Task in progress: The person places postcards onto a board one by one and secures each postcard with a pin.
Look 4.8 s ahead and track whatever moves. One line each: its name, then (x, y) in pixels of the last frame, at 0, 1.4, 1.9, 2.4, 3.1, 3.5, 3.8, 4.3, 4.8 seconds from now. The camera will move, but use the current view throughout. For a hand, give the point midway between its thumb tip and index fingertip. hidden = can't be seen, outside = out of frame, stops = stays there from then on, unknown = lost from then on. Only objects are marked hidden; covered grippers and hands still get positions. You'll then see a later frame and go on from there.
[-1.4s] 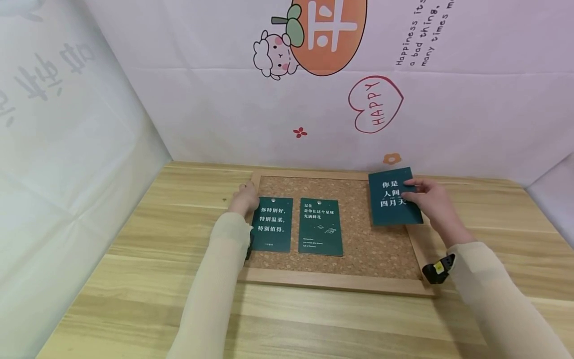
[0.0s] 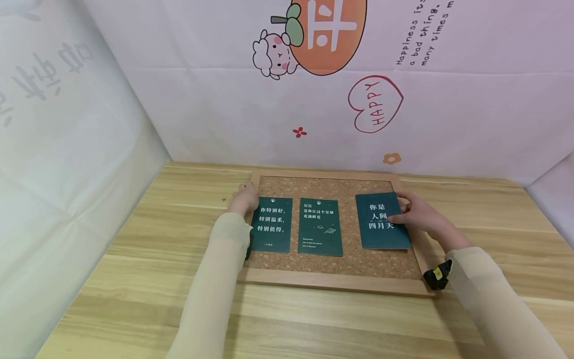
right hand: (397, 205) (393, 212) (393, 213) (391, 215) (384, 214) stops

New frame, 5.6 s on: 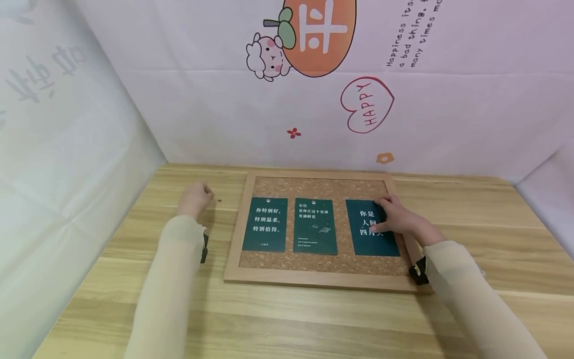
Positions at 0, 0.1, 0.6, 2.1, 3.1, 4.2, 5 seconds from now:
small push pin: (219, 200) (219, 200) hidden hidden hidden (284, 164) (339, 184)
left hand: (217, 195) (216, 196) (227, 200) (226, 205) (226, 203) (290, 166) (345, 185)

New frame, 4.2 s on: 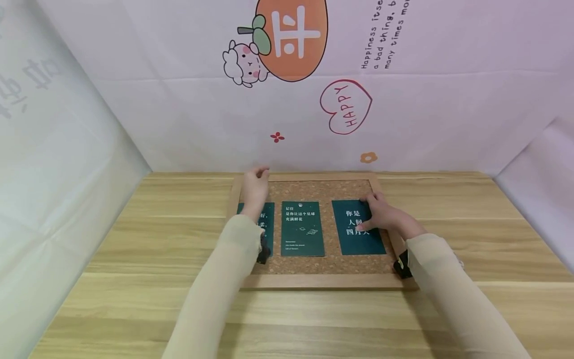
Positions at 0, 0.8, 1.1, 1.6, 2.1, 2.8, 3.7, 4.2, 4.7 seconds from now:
small push pin: (268, 169) (323, 186) (333, 191) (340, 196) (349, 202) (351, 201) (352, 201) hidden hidden
left hand: (274, 169) (330, 186) (339, 190) (347, 194) (356, 200) stops

